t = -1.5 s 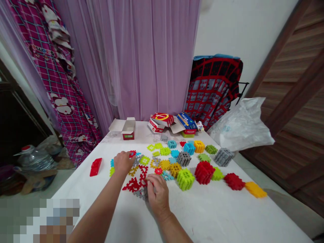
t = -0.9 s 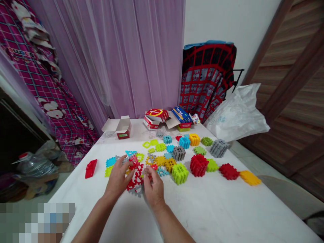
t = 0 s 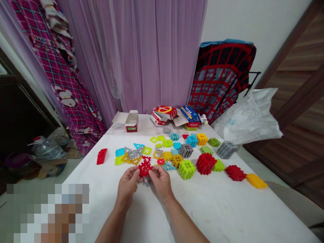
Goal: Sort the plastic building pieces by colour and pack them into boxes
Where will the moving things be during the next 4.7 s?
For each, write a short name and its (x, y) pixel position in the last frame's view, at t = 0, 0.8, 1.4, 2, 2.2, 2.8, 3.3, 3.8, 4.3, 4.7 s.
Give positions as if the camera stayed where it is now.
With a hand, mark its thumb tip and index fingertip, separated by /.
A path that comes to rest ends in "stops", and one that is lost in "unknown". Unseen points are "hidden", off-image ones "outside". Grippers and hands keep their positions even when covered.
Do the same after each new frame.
red square lattice piece: (145, 169) (145, 172) (149, 182) (214, 151) (209, 155) (208, 157) stops
grey square lattice piece: (134, 154) (134, 154) (134, 154) (134, 154) (134, 154) (134, 154) (134, 154) (134, 154) (131, 160) (133, 157)
left hand: (140, 169)/(138, 168) (143, 173)/(142, 174) (148, 177)/(146, 179) (141, 172)/(142, 173) (141, 173)/(142, 173) (140, 173)/(142, 174) (130, 168)/(133, 171) (128, 163)/(125, 155) (130, 166)/(129, 162) (132, 158)/(131, 158)
right hand: (150, 171)/(151, 173) (147, 172)/(150, 169) (150, 192)/(145, 173) (214, 159)/(206, 146) (213, 165)/(202, 150) (214, 166)/(200, 148) (181, 176)/(170, 166) (154, 177)/(150, 177) stops

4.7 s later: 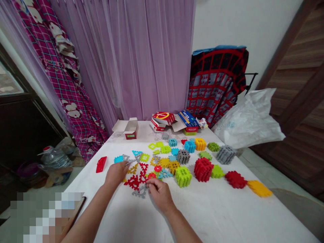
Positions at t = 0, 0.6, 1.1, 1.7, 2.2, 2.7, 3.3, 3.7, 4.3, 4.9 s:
grey square lattice piece: (131, 164) (144, 183) (143, 184) (157, 169) (184, 151) (184, 152) (183, 153) (183, 153) (184, 152) (228, 143)
left hand: (129, 165)/(129, 165) (148, 177)/(144, 181) (142, 178)/(142, 185) (136, 175)/(141, 180) (132, 174)/(137, 177) (130, 173)/(135, 176) (120, 170)/(126, 172) (116, 170)/(122, 172) (119, 169)/(123, 172) (119, 170)/(124, 173)
right hand: (149, 185)/(145, 184) (149, 181)/(149, 177) (151, 182)/(151, 174) (160, 175)/(156, 161) (187, 158)/(182, 147) (187, 159)/(182, 149) (186, 149)/(181, 143) (187, 155)/(180, 146) (188, 158)/(182, 149) (235, 147)/(225, 142)

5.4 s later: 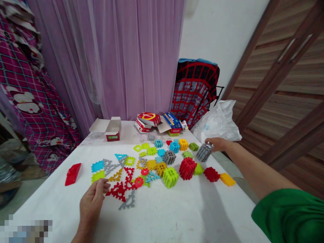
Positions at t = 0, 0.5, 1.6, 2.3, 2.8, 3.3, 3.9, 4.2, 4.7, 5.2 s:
lime green square piece with round hole: (138, 148) (138, 148) (138, 148) (138, 148) (133, 149) (120, 156) stops
small lime green square piece: (145, 146) (145, 146) (145, 146) (145, 146) (141, 147) (132, 154) stops
left hand: (103, 179)/(106, 182) (105, 178)/(107, 183) (84, 181)/(92, 179) (100, 179)/(102, 173) stops
right hand: (212, 150)/(205, 146) (211, 151)/(204, 146) (132, 166)/(127, 166) (124, 160)/(125, 154) (132, 150)/(137, 150) (148, 151)/(144, 146) (156, 155)/(148, 149) (154, 156)/(148, 149) stops

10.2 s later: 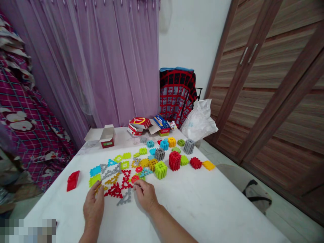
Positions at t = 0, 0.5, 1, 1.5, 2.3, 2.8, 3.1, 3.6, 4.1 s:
lime green square window piece: (125, 165) (125, 165) (125, 165) (125, 165) (125, 165) (126, 165) (123, 165) (135, 182) (139, 185)
left hand: (101, 186)/(100, 182) (117, 200)/(115, 193) (118, 203)/(119, 195) (105, 179)/(107, 177) (113, 175)/(110, 172) (127, 168)/(125, 163) (126, 165)/(124, 160) (131, 184)/(131, 185) (134, 188)/(134, 190)
right hand: (137, 187)/(132, 186) (140, 195)/(134, 194) (143, 195)/(137, 196) (140, 185)/(135, 187) (141, 188)/(137, 190) (144, 188)/(141, 190) (144, 187)/(141, 189) (142, 186)/(141, 181) (145, 182)/(145, 183)

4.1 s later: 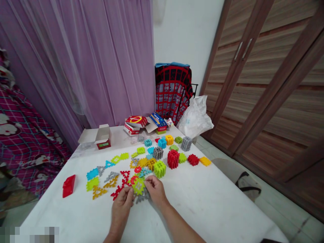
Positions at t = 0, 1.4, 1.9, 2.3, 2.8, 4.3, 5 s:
lime green square window piece: (139, 186) (118, 185) (137, 184) (139, 184) (137, 187) (159, 166) (159, 167)
left hand: (134, 190)/(133, 190) (115, 192)/(112, 192) (134, 190)/(131, 192) (135, 187)/(133, 186) (134, 187)/(131, 188) (110, 197)/(109, 190) (110, 197)/(108, 190)
right hand: (144, 182)/(145, 183) (136, 180)/(132, 181) (141, 194)/(141, 176) (141, 194)/(140, 177) (146, 191)/(141, 178) (165, 168)/(155, 162) (164, 170)/(155, 164)

